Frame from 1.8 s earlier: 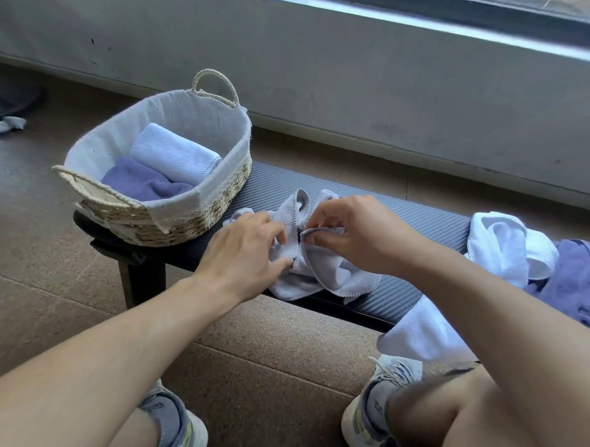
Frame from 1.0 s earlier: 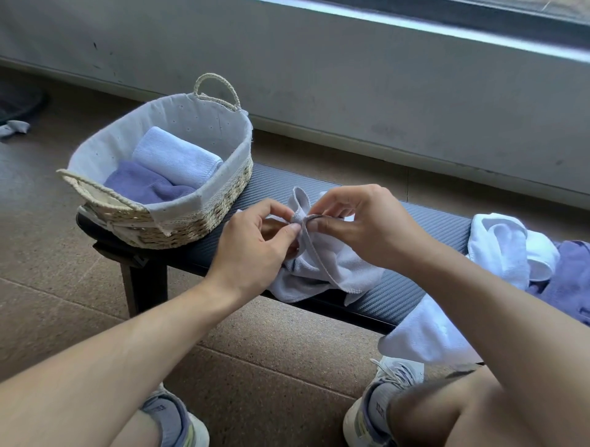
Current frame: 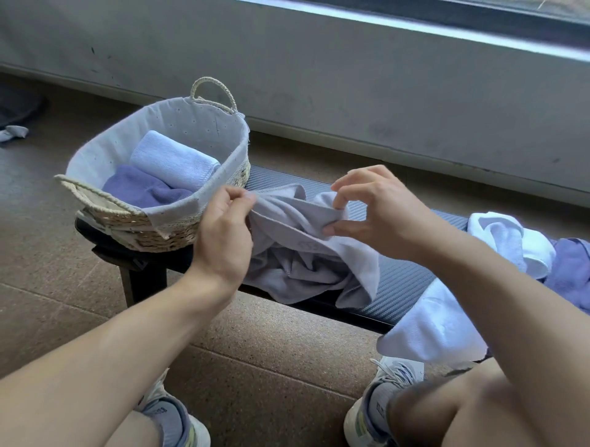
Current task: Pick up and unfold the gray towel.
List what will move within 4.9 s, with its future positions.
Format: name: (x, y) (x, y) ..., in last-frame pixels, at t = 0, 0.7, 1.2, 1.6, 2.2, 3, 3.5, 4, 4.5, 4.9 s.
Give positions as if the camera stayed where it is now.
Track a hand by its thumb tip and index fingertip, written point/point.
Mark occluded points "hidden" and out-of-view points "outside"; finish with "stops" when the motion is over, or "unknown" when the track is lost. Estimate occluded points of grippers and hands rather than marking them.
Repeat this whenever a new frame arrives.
gray towel: (306, 247) (299, 258) (303, 269) (306, 257) (275, 305) (312, 283) (304, 284) (303, 289) (318, 289) (316, 282)
left hand: (253, 192)/(258, 204) (240, 189)/(240, 197) (285, 215)/(274, 222) (262, 195)/(245, 206) (252, 291)/(229, 288) (235, 221)/(221, 222) (223, 200)/(210, 207) (223, 200)/(203, 212) (245, 250)/(248, 242) (240, 205)/(232, 221)
right hand: (322, 231)/(334, 217) (334, 226)/(353, 255) (316, 248)/(321, 245) (377, 207)/(356, 206) (376, 259)/(353, 263) (394, 257)/(430, 245) (395, 239)/(401, 242) (383, 232)/(410, 236) (396, 224)/(387, 223) (395, 222)/(402, 233)

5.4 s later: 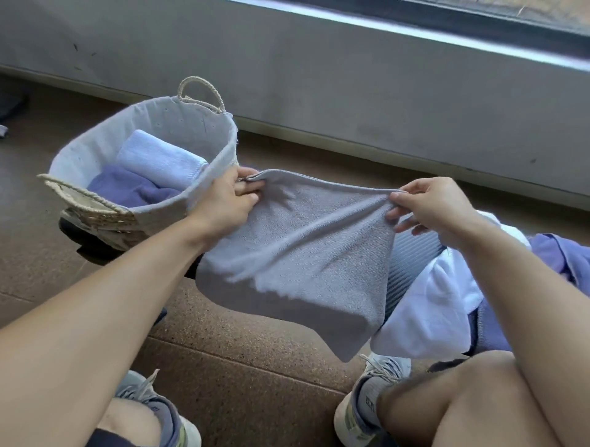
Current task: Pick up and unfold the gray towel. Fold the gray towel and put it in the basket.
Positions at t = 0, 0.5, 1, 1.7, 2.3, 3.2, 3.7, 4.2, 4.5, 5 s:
gray towel: (306, 256) (314, 255) (306, 253) (304, 251) (308, 253) (300, 243) (302, 244) (306, 235) (304, 234) (300, 236)
left hand: (253, 199)/(260, 179) (289, 198)/(287, 160) (288, 202)/(279, 181) (294, 210)/(287, 186) (297, 234)/(285, 201) (285, 214)/(282, 192) (261, 246)/(264, 228) (252, 306)/(264, 277) (240, 288)/(244, 261) (217, 281)/(209, 242)
right hand: (392, 194)/(392, 200) (363, 206)/(369, 178) (312, 244)/(332, 209) (310, 222)/(317, 197) (316, 224)/(325, 197) (291, 218)/(299, 196) (284, 242)/(288, 231) (286, 287)/(288, 281) (293, 280)/(298, 282) (297, 273)/(303, 271)

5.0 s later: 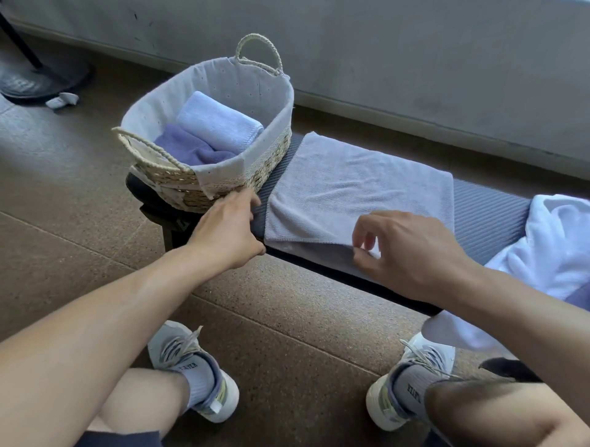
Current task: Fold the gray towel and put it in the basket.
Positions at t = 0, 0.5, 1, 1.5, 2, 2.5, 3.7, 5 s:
gray towel: (358, 207) (361, 208) (362, 206) (359, 210) (369, 214) (370, 217) (364, 223) (366, 237)
left hand: (266, 248)/(261, 208) (277, 227)/(265, 238) (283, 230)/(262, 219) (261, 226)/(259, 220) (305, 279)/(311, 243) (282, 264)/(284, 259) (265, 246)/(262, 237) (285, 203)/(285, 205)
right hand: (353, 245)/(359, 245) (362, 264)/(356, 257) (393, 259)/(386, 258) (444, 287)/(437, 278) (444, 303)/(449, 298) (439, 321)/(441, 301) (422, 282)/(432, 282) (469, 222)/(464, 243)

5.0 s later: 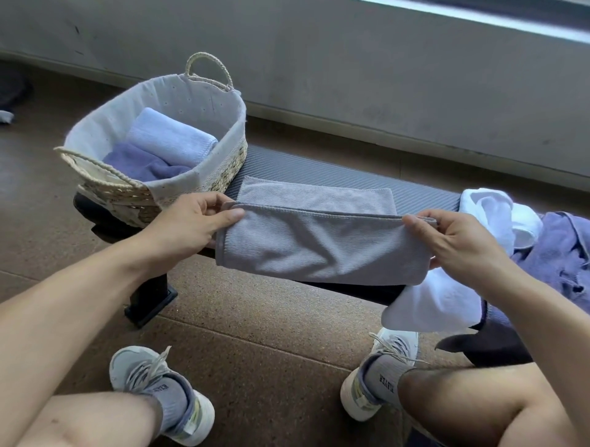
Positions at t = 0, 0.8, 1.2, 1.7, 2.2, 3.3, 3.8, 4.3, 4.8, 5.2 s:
gray towel: (321, 238) (310, 239) (306, 242) (308, 245) (306, 245) (324, 253) (339, 253) stops
left hand: (243, 212)/(243, 214) (284, 218)/(285, 223) (276, 209)/(289, 225) (283, 212)/(291, 227) (296, 216)/(307, 229) (244, 170)/(250, 186) (264, 149)/(268, 161) (275, 186)/(267, 172) (269, 196)/(259, 199) (273, 201)/(254, 198)
right hand: (406, 216)/(404, 235) (308, 227)/(310, 213) (287, 223)/(291, 209) (287, 230)/(295, 225) (288, 220)/(296, 220) (378, 251)/(395, 250) (393, 177)/(406, 180) (398, 193)/(399, 185) (397, 193)/(403, 187) (391, 210)/(400, 191)

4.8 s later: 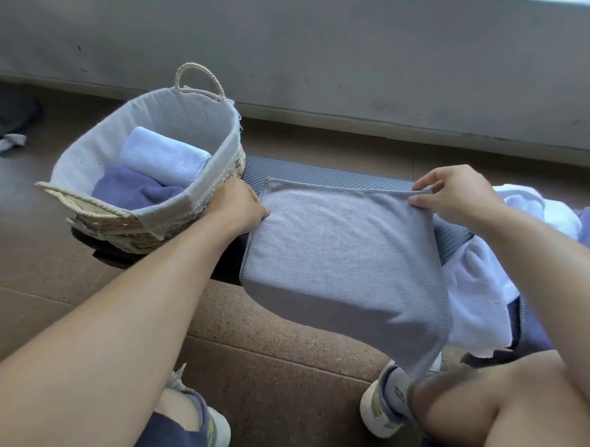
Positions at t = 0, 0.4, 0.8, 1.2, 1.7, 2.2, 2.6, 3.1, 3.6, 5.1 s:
gray towel: (347, 263) (347, 264) (343, 265) (347, 267) (346, 265) (341, 263) (334, 253) (325, 237) (317, 231) (323, 256)
left hand: (270, 209)/(259, 213) (274, 214)/(255, 212) (254, 206)/(248, 203) (296, 195)/(295, 173) (299, 200)/(285, 174) (339, 226)/(314, 195) (331, 205)/(312, 178) (334, 187)/(319, 161) (389, 325)/(399, 272) (277, 282)/(262, 306)
right hand: (409, 197)/(415, 190) (403, 217)/(412, 194) (400, 215)/(416, 195) (402, 198)/(425, 207) (403, 204)/(416, 215) (389, 214)/(407, 222) (386, 202)/(397, 217) (389, 201)/(402, 208) (395, 184)/(398, 186) (333, 150)/(336, 154)

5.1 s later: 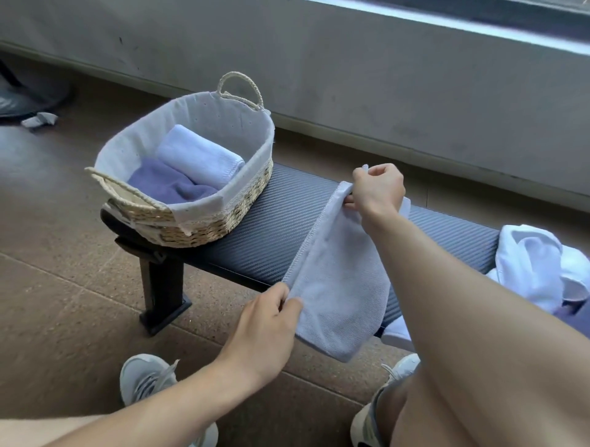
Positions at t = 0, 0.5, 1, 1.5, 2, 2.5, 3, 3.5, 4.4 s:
gray towel: (341, 272) (335, 267) (333, 269) (344, 256) (351, 250) (352, 250) (350, 251) (351, 251) (363, 247)
left hand: (296, 292)/(279, 313) (271, 290)/(270, 302) (309, 298)/(295, 299) (276, 226)/(272, 223) (291, 222)/(266, 206) (279, 217)/(277, 216) (334, 261)/(316, 218) (346, 270)/(319, 217) (372, 262)/(366, 216)
right hand: (361, 170)/(363, 175) (345, 180)/(347, 178) (374, 214)/(383, 198) (399, 217)/(410, 234) (409, 213)/(431, 233) (418, 206)/(423, 222) (404, 223)/(409, 212) (414, 211)/(435, 231) (386, 200)/(392, 204)

